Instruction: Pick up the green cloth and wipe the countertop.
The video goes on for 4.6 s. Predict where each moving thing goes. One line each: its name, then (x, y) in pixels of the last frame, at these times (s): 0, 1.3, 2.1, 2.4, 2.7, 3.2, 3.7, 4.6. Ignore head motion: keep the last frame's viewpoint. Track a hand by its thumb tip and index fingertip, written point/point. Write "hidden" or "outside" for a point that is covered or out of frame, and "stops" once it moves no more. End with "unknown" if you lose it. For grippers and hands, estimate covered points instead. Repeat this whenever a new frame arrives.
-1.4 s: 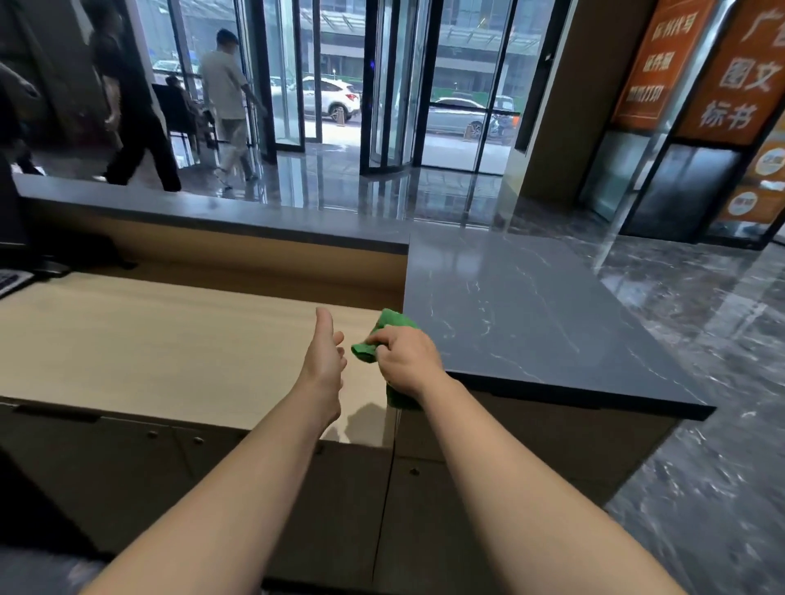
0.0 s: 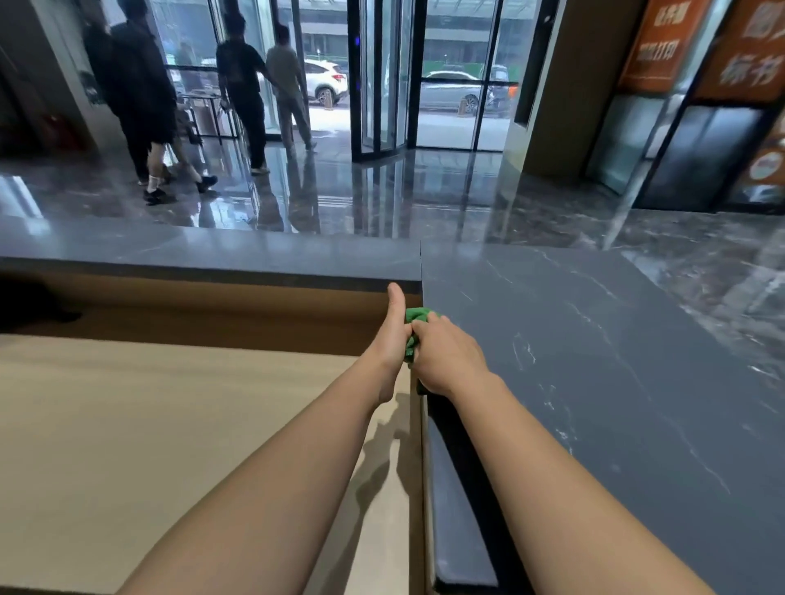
green cloth: (415, 329) (417, 390) (446, 578) (453, 573) (450, 570) (547, 579) outside outside
left hand: (400, 286)/(449, 331) (410, 333)/(460, 380) (453, 513)/(449, 539) outside/(464, 528) outside/(461, 527) outside/(547, 520) outside outside
right hand: (419, 351)/(408, 341) (424, 414)/(406, 393) outside/(428, 519) outside/(435, 517) outside/(438, 508) outside/(530, 508) outside outside

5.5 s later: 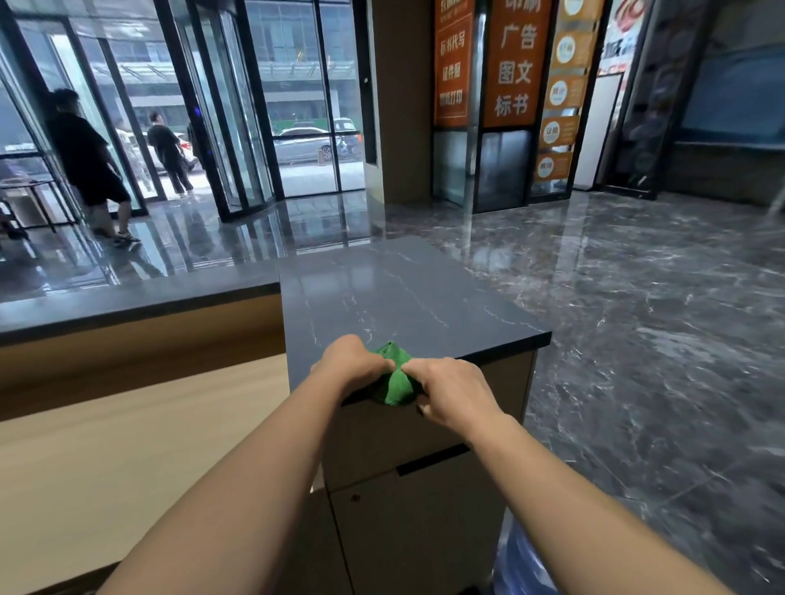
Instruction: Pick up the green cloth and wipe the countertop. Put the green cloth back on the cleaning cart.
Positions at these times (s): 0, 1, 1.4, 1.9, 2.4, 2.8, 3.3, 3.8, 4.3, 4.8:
green cloth: (394, 377) (652, 426) outside outside outside outside outside outside stops
left hand: (398, 365)/(370, 372) (670, 363)/(645, 364) outside outside outside outside outside outside outside outside
right hand: (422, 392)/(407, 377) (664, 374)/(671, 367) outside outside outside outside outside outside outside outside

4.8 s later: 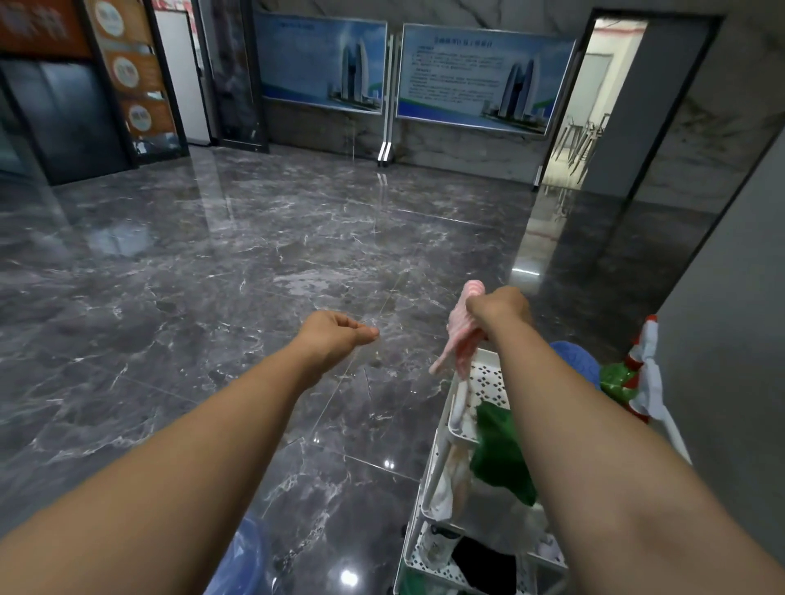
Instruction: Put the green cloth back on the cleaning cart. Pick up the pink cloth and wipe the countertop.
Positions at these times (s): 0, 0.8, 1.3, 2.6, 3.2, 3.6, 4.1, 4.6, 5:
pink and white striped cloth: (464, 325) (177, 288) outside hidden hidden hidden hidden hidden hidden
left hand: (377, 332)/(369, 338) (122, 301)/(151, 298) outside unknown
right hand: (474, 288)/(485, 304) (201, 274)/(194, 267) outside unknown

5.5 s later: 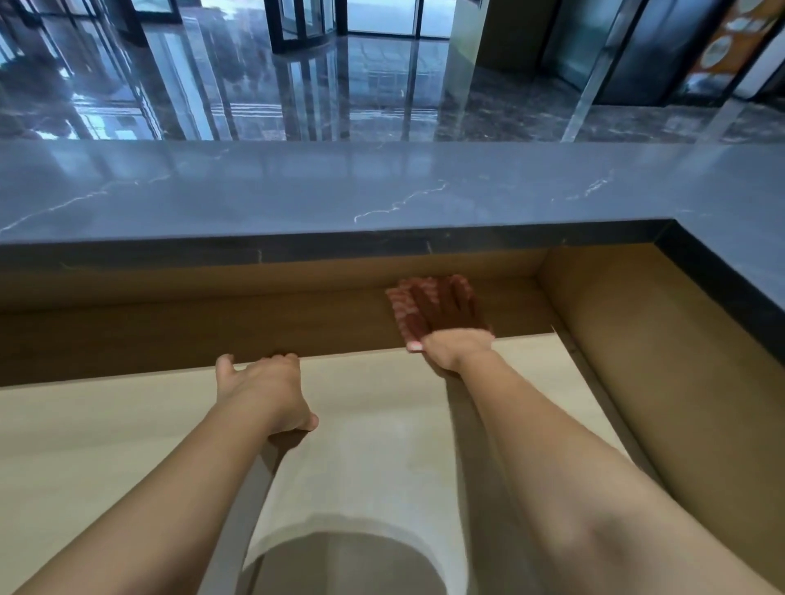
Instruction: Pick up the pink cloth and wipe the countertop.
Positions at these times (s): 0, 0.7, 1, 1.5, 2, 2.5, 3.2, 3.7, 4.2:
pink and white striped cloth: (435, 313) (358, 322) (298, 348) (535, 351) (387, 381) (463, 376) (456, 400) (347, 444) (565, 422)
left hand: (317, 406)/(295, 361) (311, 407)/(266, 338) (297, 429)/(252, 359) (346, 459)/(303, 377) (313, 533)/(279, 485) (311, 538)/(278, 463) (310, 536)/(270, 453) outside/(267, 593) outside/(277, 567)
right hand: (406, 312)/(415, 280) (324, 336)/(351, 298) (279, 368)/(287, 349) (506, 351)/(516, 330) (351, 389)/(365, 345) (433, 383)/(441, 341) (422, 405)/(439, 362) (313, 466)/(322, 406) (528, 421)/(545, 381)

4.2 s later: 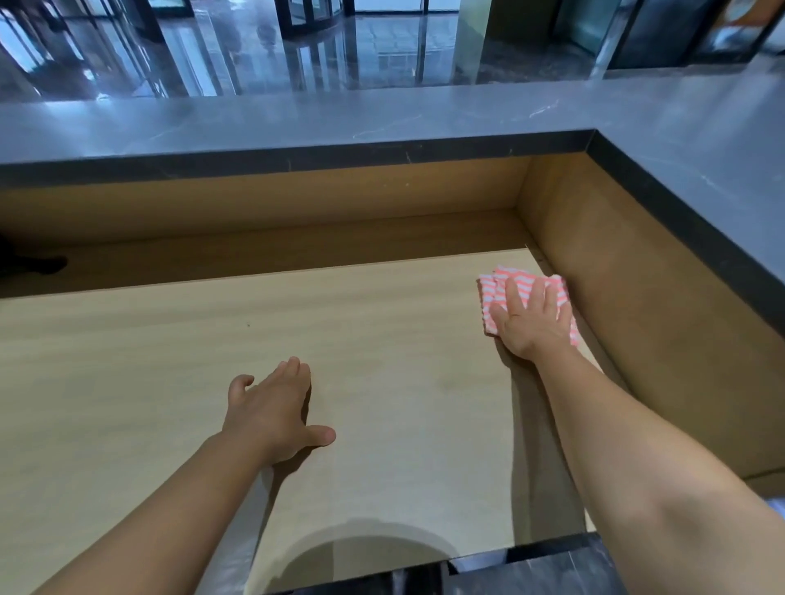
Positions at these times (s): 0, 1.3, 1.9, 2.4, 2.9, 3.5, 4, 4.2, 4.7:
pink and white striped cloth: (526, 304) (538, 330) (348, 394) (525, 362) (492, 378) (383, 412) (580, 386) (579, 391) (377, 467)
left hand: (337, 423)/(310, 387) (339, 422)/(305, 377) (315, 459)/(287, 413) (358, 481)/(325, 441) (356, 481)/(324, 445) (353, 483)/(326, 418) (352, 483)/(324, 420) (354, 481)/(324, 430) (290, 524)/(281, 521)
right hand: (496, 303)/(512, 278) (507, 326)/(526, 300) (314, 406)/(329, 357) (496, 364)/(509, 328) (459, 376)/(477, 338) (352, 425)/(361, 374) (549, 386)/(561, 349) (543, 389)/(559, 353) (340, 484)/(355, 422)

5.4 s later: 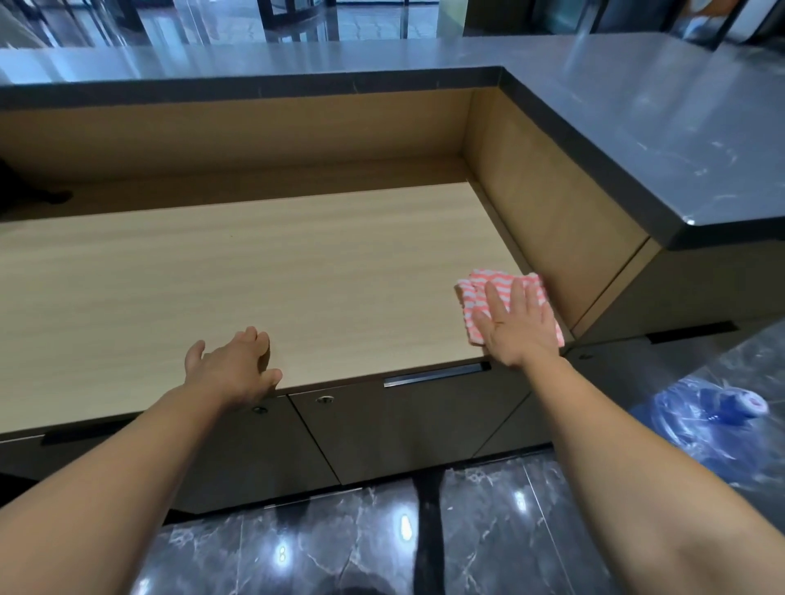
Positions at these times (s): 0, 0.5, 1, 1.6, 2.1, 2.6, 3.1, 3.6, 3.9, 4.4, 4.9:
pink and white striped cloth: (508, 308) (354, 338) (421, 315) (225, 340) (188, 325) (291, 294) (143, 309) (317, 257) (320, 253) (143, 269) (306, 228)
left hand: (274, 364)/(261, 357) (272, 365)/(262, 350) (244, 361)/(267, 334) (51, 363)/(95, 316) (39, 356)/(85, 317) (69, 351)/(88, 320) (72, 350)/(89, 327) (102, 287)/(96, 295) (91, 291)/(107, 261) (81, 299)/(113, 267) (83, 268)/(91, 284)
right hand: (481, 310)/(494, 280) (322, 347)/(336, 307) (394, 320)/(408, 287) (187, 340)/(224, 304) (153, 333)/(174, 296) (260, 290)/(291, 264) (106, 318)/(130, 282) (289, 258)/(312, 235) (291, 248)/(320, 229) (104, 276)/(129, 244) (277, 228)/(298, 208)

